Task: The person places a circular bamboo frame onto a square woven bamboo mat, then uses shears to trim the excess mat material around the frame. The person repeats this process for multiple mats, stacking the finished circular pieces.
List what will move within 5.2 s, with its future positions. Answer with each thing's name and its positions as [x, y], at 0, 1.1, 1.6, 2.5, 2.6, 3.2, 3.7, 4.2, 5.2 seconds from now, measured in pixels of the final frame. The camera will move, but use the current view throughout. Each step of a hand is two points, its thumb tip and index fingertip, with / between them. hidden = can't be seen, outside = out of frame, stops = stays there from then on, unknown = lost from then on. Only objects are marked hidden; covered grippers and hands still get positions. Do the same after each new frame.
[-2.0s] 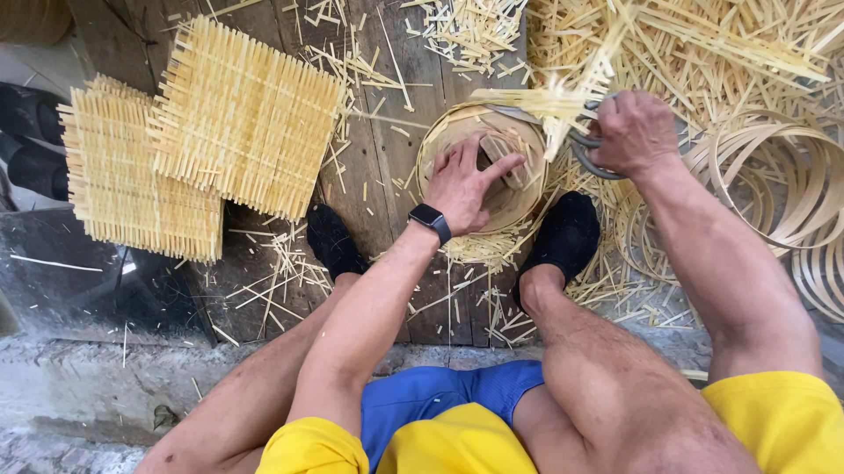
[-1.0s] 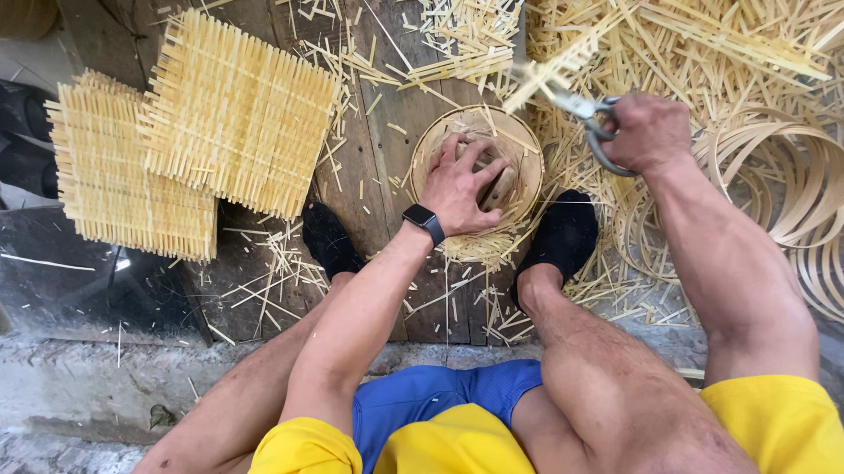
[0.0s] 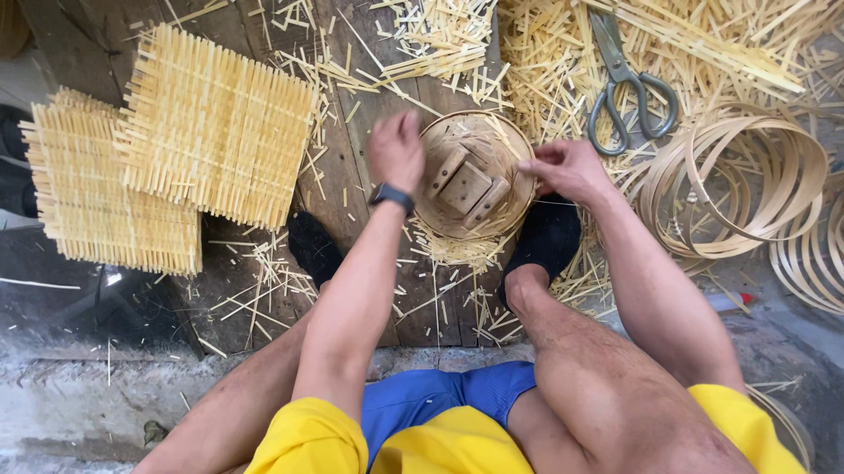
round wooden mold with handle: [472, 175] [468, 149] [494, 160] [554, 139] [558, 145] [481, 132] [417, 149] stops
round woven bamboo tray: [472, 175] [468, 150] [488, 146] [409, 170] [401, 127] hidden hidden hidden outside
left hand: [413, 112]/[409, 112] [438, 198]/[443, 198] [456, 207]/[437, 165] [364, 192]/[371, 197] [364, 162]/[369, 163] [416, 127]/[418, 119] [306, 303]/[261, 286] [368, 271]/[370, 245] [300, 158]/[237, 107]
right hand: [522, 165]/[537, 155] [514, 177]/[514, 183] [505, 175]/[504, 148] [595, 154]/[567, 125] [602, 157]/[577, 133] [554, 130]/[518, 117] [520, 262]/[513, 235] [553, 267]/[559, 237] [545, 222]/[554, 167]

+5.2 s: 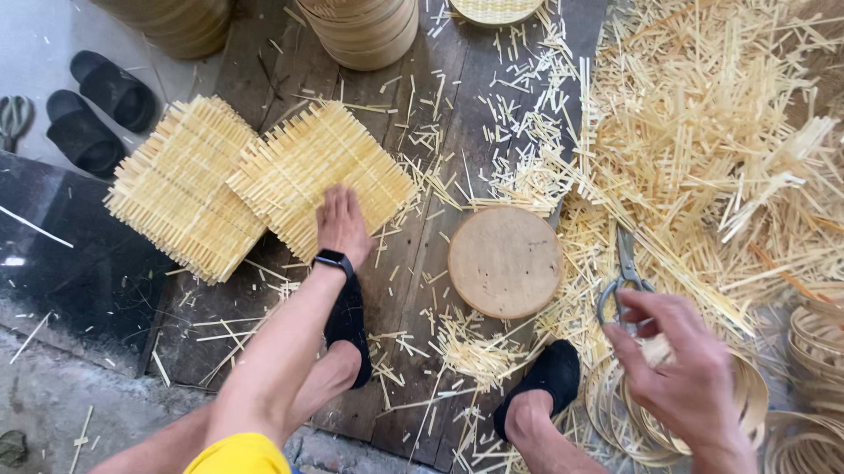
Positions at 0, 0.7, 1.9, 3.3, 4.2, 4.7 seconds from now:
woven bamboo mat: [323, 182] [506, 253] [515, 246] stops
circular bamboo frame: hidden hidden [792, 383] [543, 276] [511, 247] [510, 247]
left hand: [370, 238]/[349, 185] [464, 314]/[500, 292] [472, 225]/[443, 198] [479, 189]/[491, 219] [458, 227]/[456, 215] [457, 233]/[452, 223]
right hand: [608, 331]/[622, 295] [578, 275]/[562, 277] [726, 403]/[730, 405] [667, 229]/[628, 253] [570, 255]/[577, 252] [570, 254]/[578, 248]

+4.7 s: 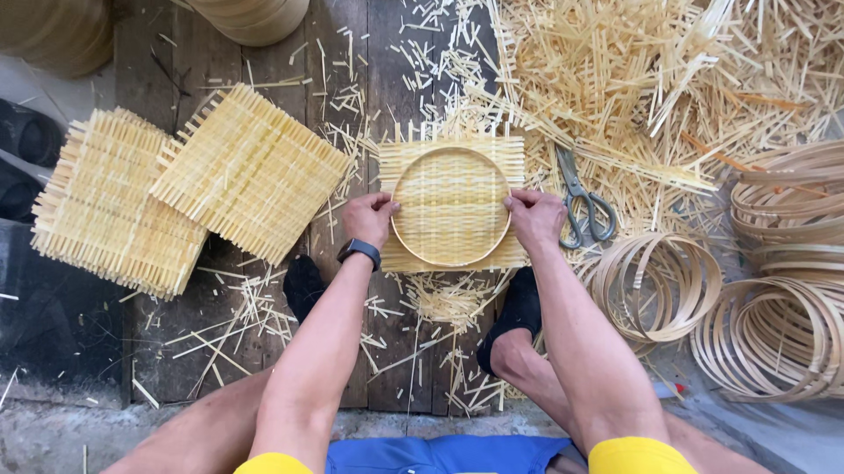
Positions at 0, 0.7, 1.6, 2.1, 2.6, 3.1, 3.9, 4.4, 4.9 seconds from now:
large metal shears: [578, 198] [578, 198] [578, 198] [578, 198] [578, 198] [578, 198] [578, 198] [578, 198] [560, 218]
round wooden mold with handle: hidden hidden hidden hidden hidden hidden hidden [467, 178] [456, 221]
woven bamboo mat: [451, 203] [451, 203] [476, 195] [463, 214] [455, 214] [456, 213] [454, 217] [464, 178] [456, 220]
circular bamboo frame: [451, 207] [456, 209] [471, 205] [463, 215] [455, 215] [456, 213] [454, 218] [467, 178] [456, 221]
left hand: [396, 205]/[388, 197] [399, 207]/[393, 203] [461, 148]/[460, 151] [460, 147]/[456, 155] [453, 151]/[445, 158] [425, 122]/[422, 128] [403, 181]/[407, 191] [452, 232]/[465, 212] [473, 245]/[457, 183]
right hand: [508, 200]/[515, 192] [512, 204]/[518, 197] [428, 263]/[435, 208] [483, 156]/[479, 158] [461, 131]/[453, 149] [443, 123]/[444, 134] [475, 128]/[478, 133] [598, 229]/[602, 230] [554, 244]/[566, 236]

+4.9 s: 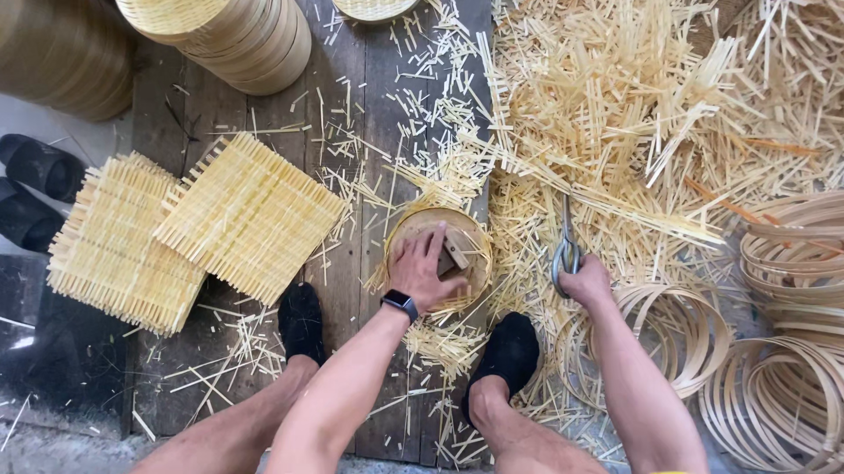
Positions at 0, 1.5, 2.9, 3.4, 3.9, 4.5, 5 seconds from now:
large metal shears: [567, 248] [527, 276] [512, 250] [527, 255] [524, 263] [509, 256] [521, 260]
round wooden mold with handle: [440, 258] [447, 259] [449, 268] [448, 276] stops
woven bamboo mat: [440, 258] [447, 259] [449, 268] [448, 276] stops
circular bamboo frame: [440, 258] [447, 259] [449, 268] [448, 276] stops
left hand: [460, 282]/[441, 222] [467, 268]/[423, 227] [470, 297]/[437, 233] [457, 311]/[454, 241] [470, 298]/[431, 239] [450, 312]/[463, 251] [468, 298]/[446, 239]
right hand: [560, 275]/[575, 266] [539, 291]/[557, 290] [532, 261]/[548, 253] [529, 275]/[560, 251] [536, 268]/[554, 262] [531, 262]/[548, 258] [539, 266]/[552, 260]

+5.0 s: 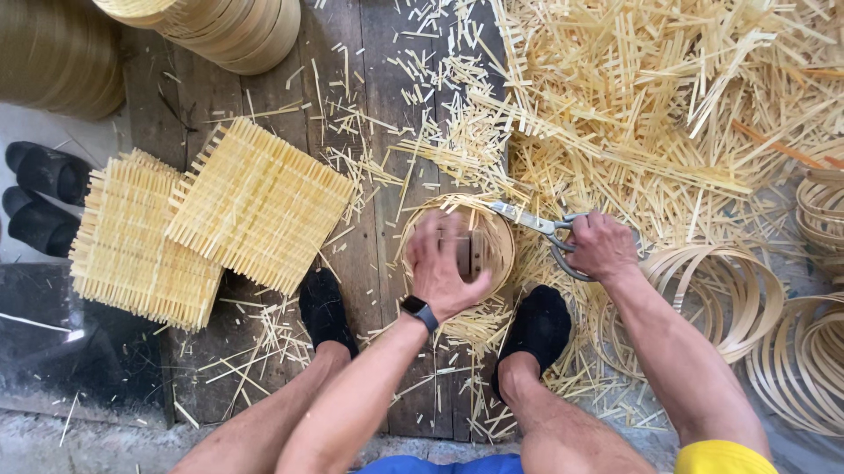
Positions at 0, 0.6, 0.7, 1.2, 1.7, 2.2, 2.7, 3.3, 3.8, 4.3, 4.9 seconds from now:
large metal shears: [545, 228] [529, 221] [535, 223] [541, 221] [547, 220] [575, 204] stops
round wooden mold with handle: [460, 254] [464, 250] [463, 251] [463, 253] [463, 253] [471, 264] [475, 266] [476, 257] [467, 245] [491, 230] [475, 238]
woven bamboo mat: [460, 254] [464, 250] [463, 251] [463, 253] [463, 253] [471, 263] [475, 266] [476, 257] [466, 245] [486, 221] [474, 219]
circular bamboo frame: [460, 254] [463, 250] [462, 251] [462, 253] [461, 251] [472, 260] [477, 263] [476, 256] [465, 245] [478, 227] [458, 229]
left hand: [489, 274]/[461, 213] [482, 283]/[487, 241] [477, 283]/[487, 244] [485, 291]/[468, 218] [474, 296]/[482, 230] [465, 211]/[460, 207] [443, 208]/[435, 199] [421, 238]/[427, 237] [442, 283]/[446, 281] [471, 254]/[460, 223] [446, 216]/[452, 202]
right hand: [564, 233]/[579, 226] [555, 233]/[579, 220] [557, 230]/[576, 225] [562, 228]/[582, 228] [559, 234]/[583, 233] [521, 242]/[531, 229] [516, 252]/[524, 247] [530, 258]/[520, 262] [504, 273]/[505, 284] [486, 261]/[513, 232] [490, 266]/[507, 233]

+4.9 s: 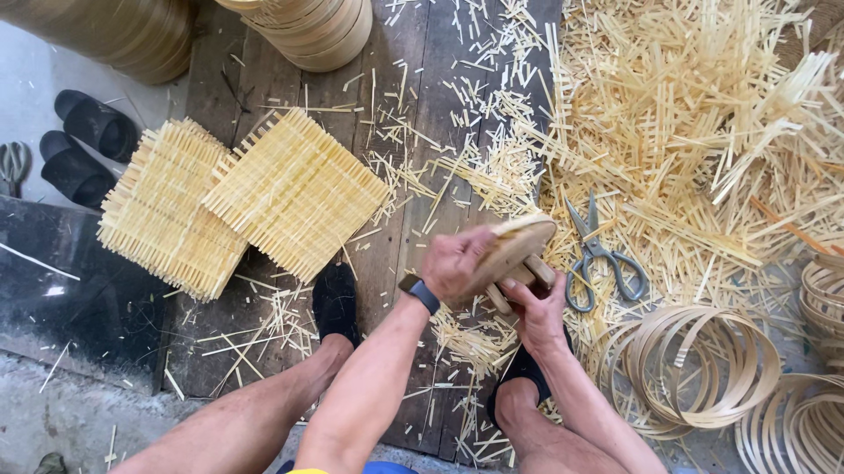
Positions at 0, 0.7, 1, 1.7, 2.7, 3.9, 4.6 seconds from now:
round wooden mold with handle: [501, 261] [582, 290] [528, 271] [475, 259] [468, 293] hidden hidden
woven bamboo mat: [501, 244] [443, 101] outside stops
circular bamboo frame: [501, 244] [443, 100] outside stops
woven bamboo mat: [295, 195] [295, 195] [295, 195] [289, 182] [445, 197] [270, 185] [270, 185]
woven bamboo mat: hidden hidden hidden hidden [455, 239] [473, 242] [490, 232]
left hand: [482, 234]/[486, 225] [429, 177]/[429, 173] [491, 246]/[491, 254] [329, 235]/[313, 201] [397, 258]/[407, 237] [419, 244]/[410, 234] [421, 208]/[403, 191]
right hand: [511, 289]/[528, 263] [602, 319]/[598, 296] [587, 301]/[552, 272] [517, 283]/[504, 283] [506, 272]/[506, 266] [520, 262]/[530, 255] [730, 368]/[734, 366]

